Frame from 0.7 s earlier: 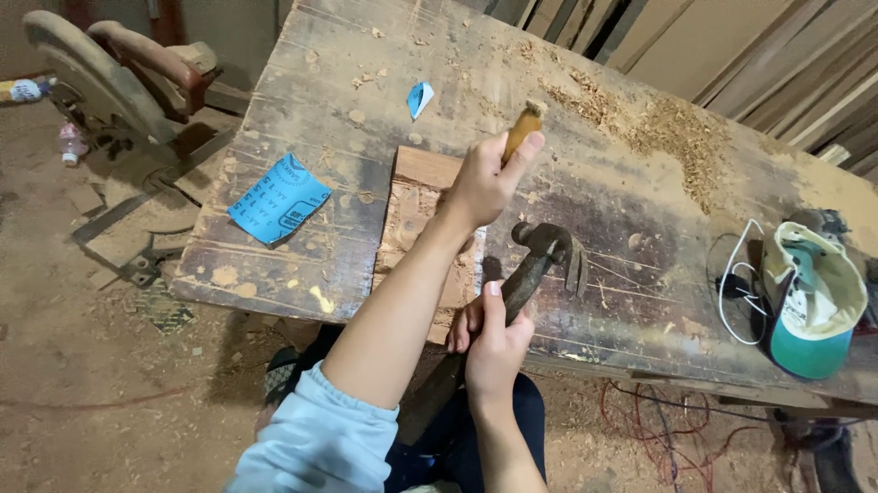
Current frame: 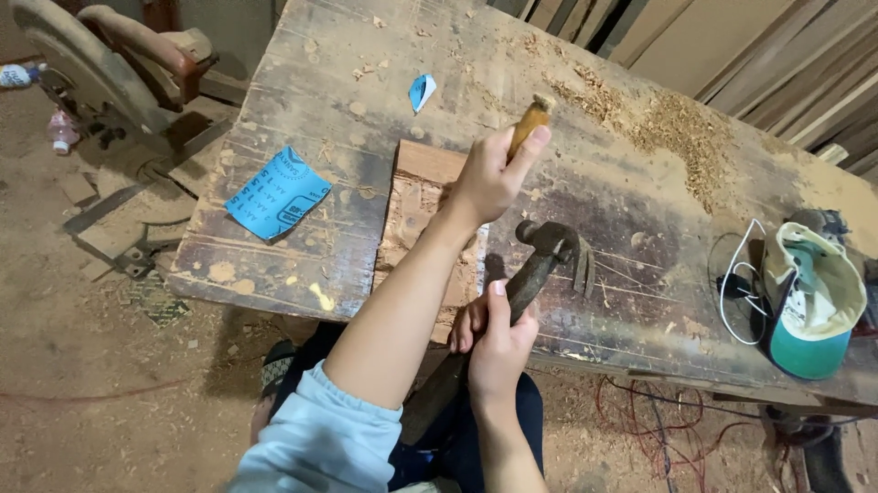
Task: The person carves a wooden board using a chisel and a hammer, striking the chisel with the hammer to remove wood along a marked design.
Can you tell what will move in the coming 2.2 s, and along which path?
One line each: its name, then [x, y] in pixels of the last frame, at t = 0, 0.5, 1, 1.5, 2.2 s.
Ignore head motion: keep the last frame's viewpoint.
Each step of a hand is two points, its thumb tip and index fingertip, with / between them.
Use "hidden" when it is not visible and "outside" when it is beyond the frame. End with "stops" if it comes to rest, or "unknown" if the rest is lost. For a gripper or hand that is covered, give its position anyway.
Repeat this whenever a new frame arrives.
chisel with yellow wooden handle: [524, 133] [546, 160] [531, 139] [541, 157] [537, 148]
left hand: [546, 139]/[532, 172] [573, 164]/[550, 199] [558, 145]/[533, 185] [570, 158]/[553, 191] [559, 156]/[543, 188]

